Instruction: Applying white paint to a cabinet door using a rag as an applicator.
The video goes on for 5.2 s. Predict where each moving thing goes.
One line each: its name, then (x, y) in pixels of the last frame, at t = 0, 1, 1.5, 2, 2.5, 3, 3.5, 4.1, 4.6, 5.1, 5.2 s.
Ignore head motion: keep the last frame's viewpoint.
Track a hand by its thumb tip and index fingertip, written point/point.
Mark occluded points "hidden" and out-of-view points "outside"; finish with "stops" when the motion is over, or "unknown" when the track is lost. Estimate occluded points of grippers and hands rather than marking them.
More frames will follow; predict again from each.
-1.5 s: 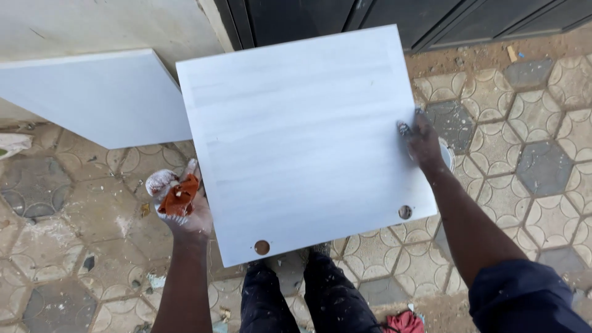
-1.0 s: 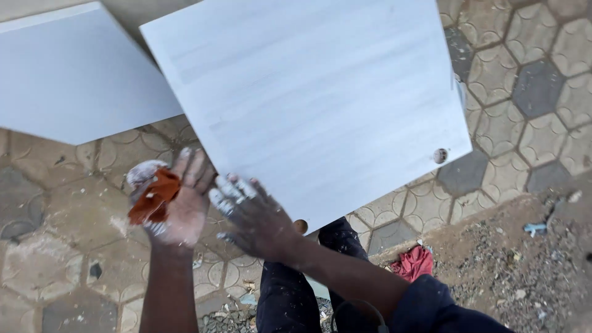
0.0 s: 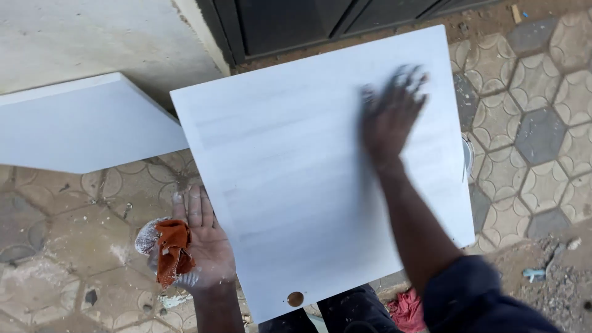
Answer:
paint-soaked orange rag pad: (166, 247) (211, 300) outside outside (487, 299) (497, 177) (434, 153) (433, 164) (444, 172) (427, 155) (427, 157)
open can of white paint: (467, 157) (467, 157) (467, 157) (467, 157) (467, 157) (467, 157) (467, 157) (467, 157) (452, 158) stops
left hand: (152, 263)/(177, 199) (197, 297)/(206, 259) outside/(219, 317) outside (493, 308)/(486, 293) (504, 205)/(502, 210) (463, 195)/(446, 190) (455, 189)/(438, 180) (448, 191)/(432, 177) stops
right hand: (362, 99)/(392, 74) (188, 156)/(161, 124) (222, 300)/(222, 298) outside (485, 300)/(459, 274) (495, 170)/(484, 174) (435, 157)/(433, 155) (433, 156)/(430, 161) (443, 162)/(443, 166) (431, 159)/(430, 157) (432, 159)/(430, 158)

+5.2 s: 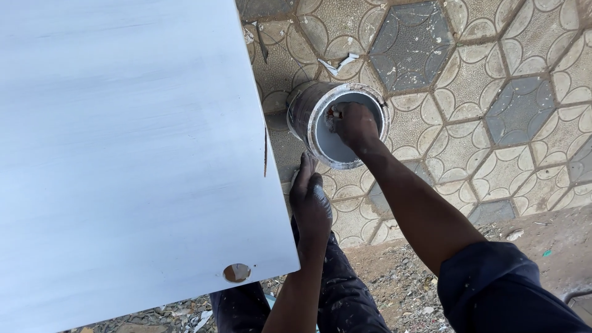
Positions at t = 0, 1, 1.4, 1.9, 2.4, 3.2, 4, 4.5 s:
paint-soaked orange rag pad: (333, 116) (346, 153) (373, 165) (328, 159) (373, 173) (411, 130) (383, 93) (402, 99)
left hand: (319, 178)/(307, 155) (315, 176)/(305, 157) (326, 197)/(316, 176) (296, 167)/(299, 152) (300, 166)/(303, 151) (316, 138)/(305, 119) (335, 174)/(321, 162) (317, 149)/(308, 141)
right hand: (337, 119)/(338, 119) (342, 135)/(338, 142) (388, 157)/(371, 135) (323, 148)/(326, 148) (370, 158)/(365, 162) (413, 127)/(414, 128) (387, 84)/(387, 84) (400, 93)/(408, 95)

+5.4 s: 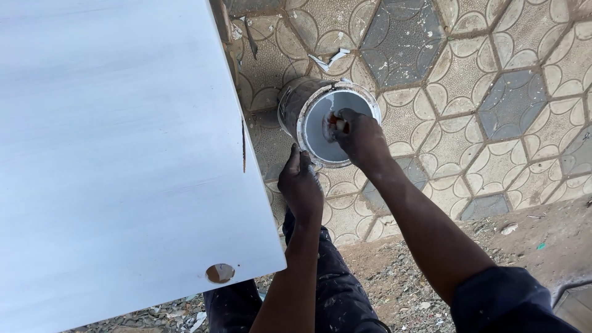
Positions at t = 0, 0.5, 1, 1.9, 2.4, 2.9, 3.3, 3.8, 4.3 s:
paint-soaked orange rag pad: (335, 125) (324, 111) (323, 139) (332, 139) (344, 176) (347, 214) (289, 162) (317, 277) outside
left hand: (302, 155)/(294, 147) (300, 153)/(296, 148) (300, 148)/(300, 145) (301, 144)/(305, 148) (301, 143)/(304, 147) (323, 292)/(326, 295) (125, 17)/(82, 135) outside/(74, 138) (140, 51)/(96, 142)
right hand: (336, 130)/(337, 120) (327, 118)/(328, 116) (319, 132)/(318, 133) (329, 142)/(325, 134) (336, 168)/(337, 165) (359, 210)/(345, 182) (294, 157)/(293, 174) (317, 279)/(308, 269) outside

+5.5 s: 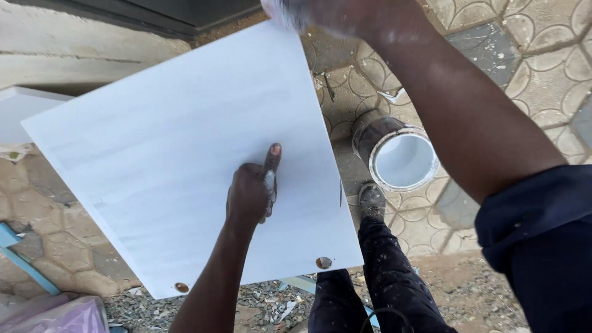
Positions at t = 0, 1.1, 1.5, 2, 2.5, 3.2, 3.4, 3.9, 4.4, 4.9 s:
paint-soaked orange rag pad: (282, 11) (320, 129) outside (325, 105) (361, 215) (358, 211) (338, 139) outside (340, 128) (372, 246)
left hand: (279, 142)/(269, 198) (278, 147)/(275, 200) (278, 136)/(267, 190) (282, 136)/(277, 191) (271, 143)/(279, 197) (277, 145)/(283, 201) (283, 143)/(285, 198) (282, 134)/(272, 189) (275, 136)/(283, 190) (275, 162)/(284, 209)
right hand: (285, 12)/(297, 12) (328, 136)/(329, 141) outside (326, 97)/(309, 82) (353, 202)/(341, 202) (358, 204)/(362, 200) (342, 128)/(343, 125) outside (334, 113)/(319, 113) (365, 236)/(355, 229)

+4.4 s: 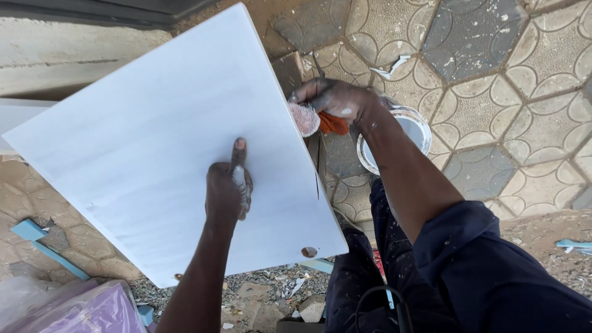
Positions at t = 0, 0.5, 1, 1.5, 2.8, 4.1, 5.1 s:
white cabinet door with two hinge holes: (190, 162) (190, 162) (190, 162) (195, 187) (236, 179) stops
paint-soaked orange rag pad: (313, 120) (360, 232) (365, 285) (365, 283) (403, 164) (389, 150) (405, 180)
left hand: (239, 138)/(252, 190) (237, 165)/(255, 209) (251, 277)/(267, 296) (259, 273)/(258, 266) (358, 240)/(365, 221) (365, 185)/(364, 174) (386, 214)/(382, 203)
right hand: (304, 105)/(292, 105) (353, 222)/(343, 215) (368, 274)/(358, 264) (376, 294)/(352, 247) (397, 167)/(407, 147) (387, 145)/(389, 145) (410, 177)/(402, 160)

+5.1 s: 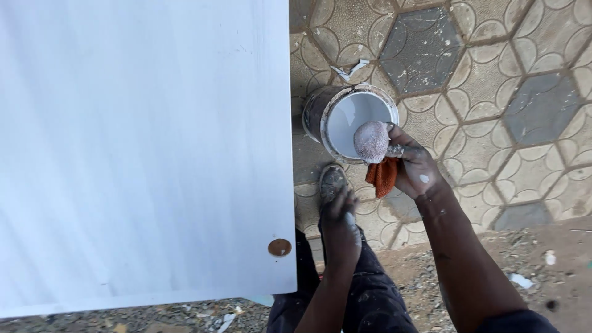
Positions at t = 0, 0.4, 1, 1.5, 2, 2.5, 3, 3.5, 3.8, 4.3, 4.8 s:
paint-soaked orange rag pad: (376, 154) (341, 186) (299, 254) (303, 241) (303, 126) outside (303, 173) (293, 123) (285, 83) (312, 302) (294, 184)
left hand: (352, 198)/(347, 186) (257, 147)/(251, 192) (244, 105)/(213, 155) (243, 107)/(215, 153) (247, 112)/(213, 163) (254, 94)/(197, 139) (242, 97)/(210, 148) (222, 114)/(210, 149) (237, 98)/(189, 154) (241, 106)/(215, 153) (245, 107)/(216, 145)
right hand: (384, 151)/(374, 131) (343, 183)/(347, 167) (304, 254)/(305, 269) (304, 236)/(300, 236) (306, 130)/(305, 120) outside (306, 170)/(303, 172) outside (284, 96)/(285, 84) (311, 311)/(306, 298) (301, 167)/(280, 162)

